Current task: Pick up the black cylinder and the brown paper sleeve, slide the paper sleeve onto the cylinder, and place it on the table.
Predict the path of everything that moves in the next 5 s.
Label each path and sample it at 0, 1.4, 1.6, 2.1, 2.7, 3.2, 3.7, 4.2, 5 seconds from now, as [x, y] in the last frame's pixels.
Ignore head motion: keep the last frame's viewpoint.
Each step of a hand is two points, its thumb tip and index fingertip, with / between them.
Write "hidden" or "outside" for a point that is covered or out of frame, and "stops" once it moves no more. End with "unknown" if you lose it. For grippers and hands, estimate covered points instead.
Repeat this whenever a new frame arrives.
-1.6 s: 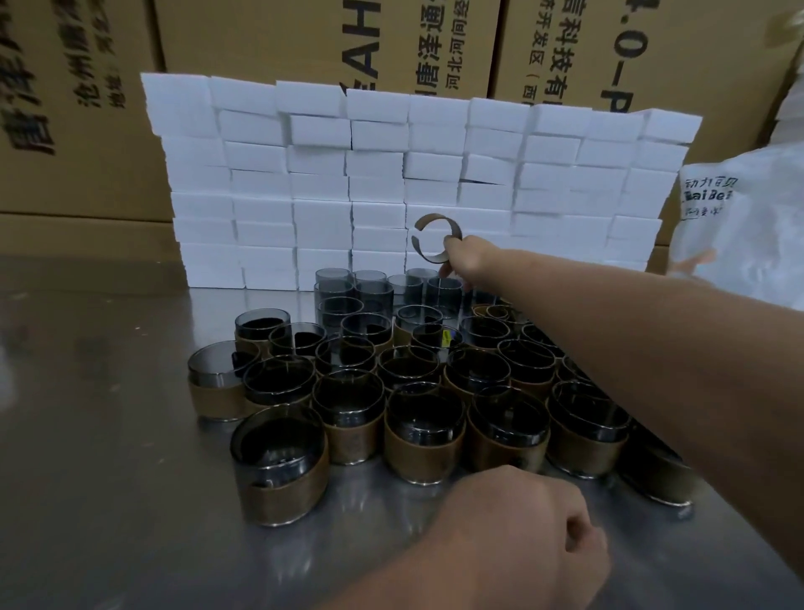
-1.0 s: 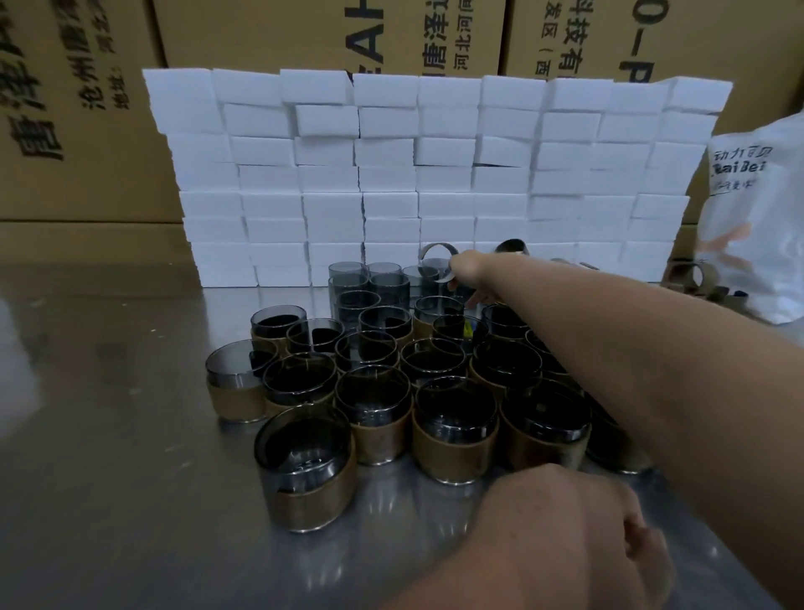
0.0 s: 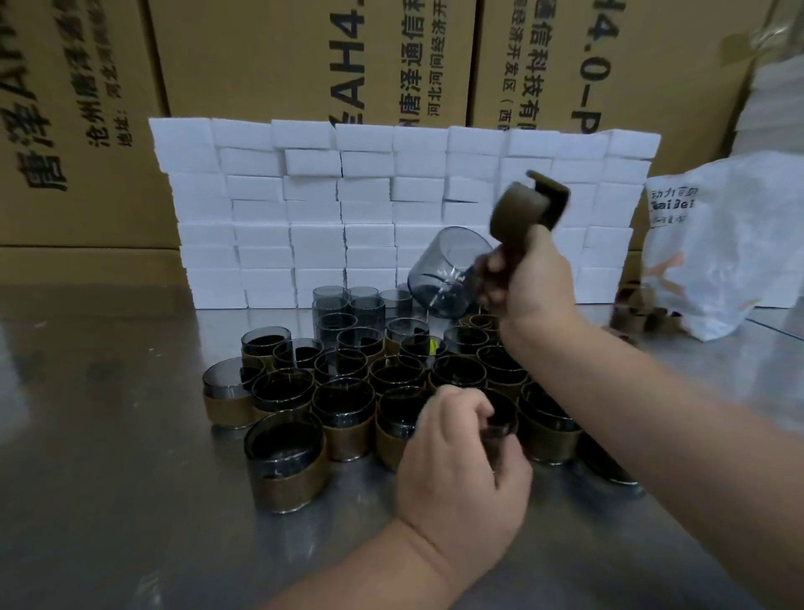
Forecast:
brown paper sleeve: hidden [569, 428] [558, 426] [549, 426] [521, 413] [508, 404] [504, 398] stops
smoky black glass cylinder: hidden [486, 389] [490, 390] [506, 385] [508, 380] [506, 387] [504, 391] [503, 396] [500, 399]

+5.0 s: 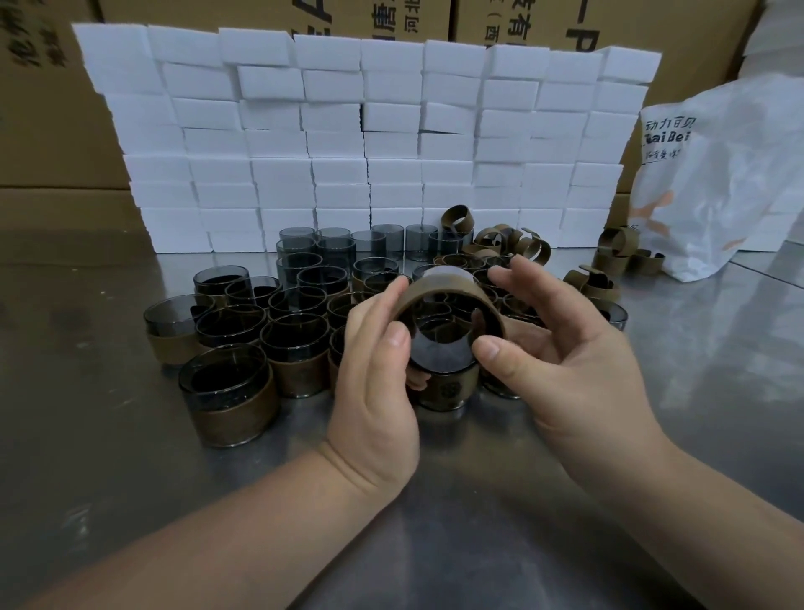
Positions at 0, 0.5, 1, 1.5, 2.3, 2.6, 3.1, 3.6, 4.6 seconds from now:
brown paper sleeve: [448, 317] [463, 317] [460, 316] [458, 321] [495, 408] [494, 409] [489, 408] [487, 408] [469, 377]
smoky black glass cylinder: [446, 322] [462, 328] [458, 339] [459, 348] [493, 408] [494, 411] [489, 413] [487, 414] [466, 377]
left hand: [403, 319]/[417, 269] [421, 315]/[429, 276] [414, 335]/[441, 287] [421, 341]/[450, 292] [473, 367]/[454, 392] [474, 352]/[458, 395] [468, 345]/[443, 400] [468, 341]/[455, 403] [413, 325]/[422, 346]
right hand: [468, 350]/[504, 257] [530, 344]/[460, 281] [503, 329]/[457, 292] [495, 345]/[462, 308] [524, 327]/[502, 388] [524, 331]/[511, 399] [505, 331]/[496, 395] [508, 331]/[489, 396] [433, 406]/[410, 342]

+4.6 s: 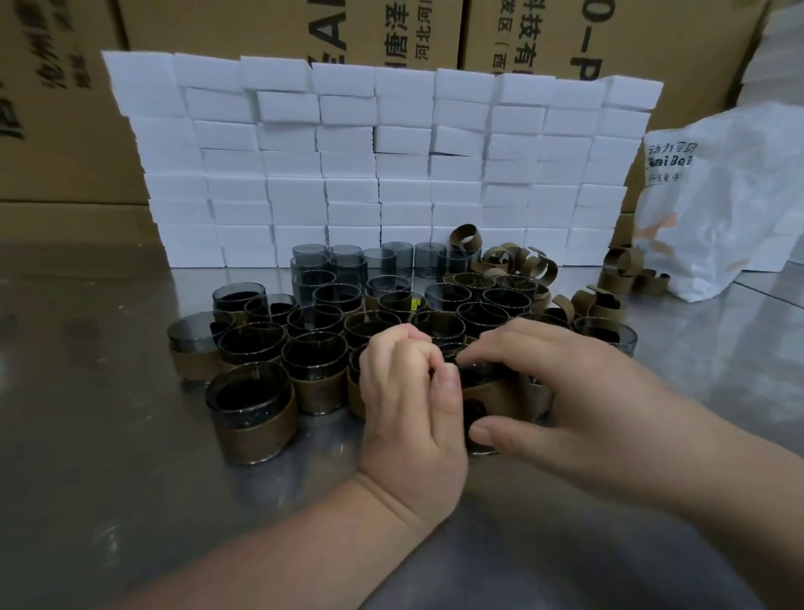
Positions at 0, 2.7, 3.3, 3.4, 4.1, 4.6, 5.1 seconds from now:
brown paper sleeve: [492, 400] hidden hidden hidden [423, 294] stops
smoky black glass cylinder: [490, 400] hidden hidden hidden [424, 282] stops
smoky black glass cylinder: [314, 284] hidden hidden hidden [454, 340] stops
brown paper sleeve: [608, 307] hidden hidden hidden hidden [596, 302] [598, 279]

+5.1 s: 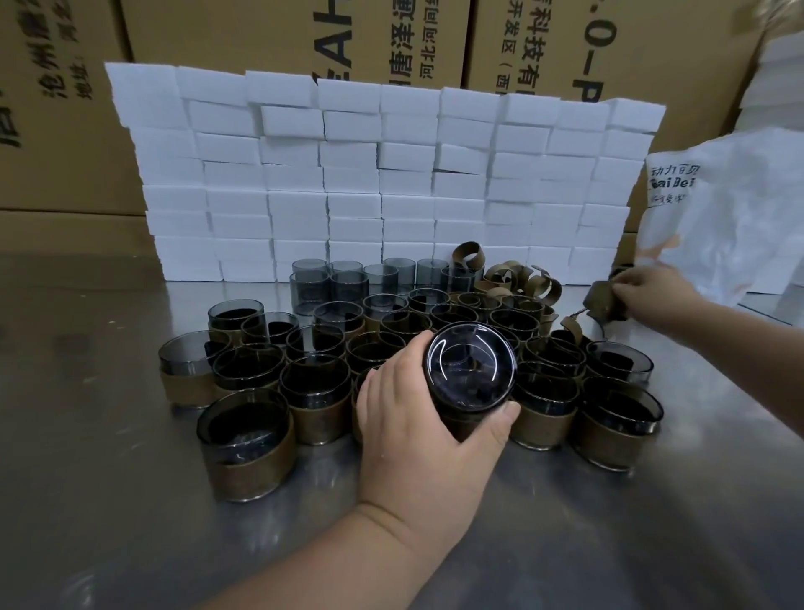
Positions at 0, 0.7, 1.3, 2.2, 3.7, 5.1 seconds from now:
smoky black glass cylinder: [469, 371] [466, 367] [489, 362] [511, 352] [507, 364] [497, 401]
brown paper sleeve: [605, 301] [579, 310] [529, 418] [537, 391] [514, 367] [498, 369]
left hand: [516, 405]/[432, 328] [509, 398]/[422, 316] [508, 414]/[463, 317] [539, 412]/[465, 318] [476, 379]/[459, 332] [436, 377]/[454, 329]
right hand: [616, 283]/[606, 287] [565, 286]/[545, 299] [530, 387]/[529, 343] [569, 385]/[519, 334] [523, 403]/[525, 348] [566, 425]/[497, 394]

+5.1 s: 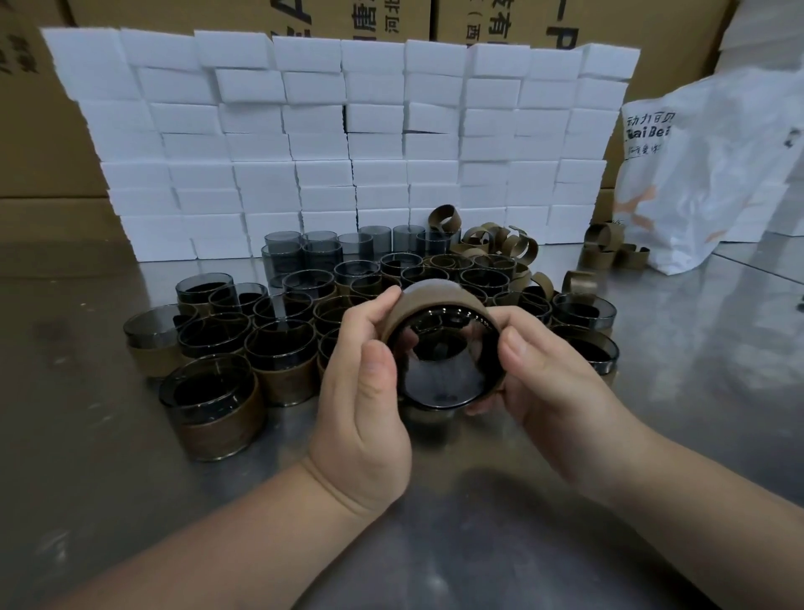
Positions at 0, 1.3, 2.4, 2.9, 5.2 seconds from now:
smoky black glass cylinder: [441, 345] [434, 365] [434, 378] [446, 372] [271, 285]
brown paper sleeve: [441, 314] [439, 380] [440, 379] [453, 375] [274, 297]
left hand: [377, 324]/[403, 281] [414, 361]/[423, 341] [413, 352]/[420, 370] [415, 350]/[431, 321] unknown
right hand: [495, 358]/[446, 341] [439, 409]/[428, 317] [448, 408]/[437, 342] [446, 411]/[443, 329] unknown

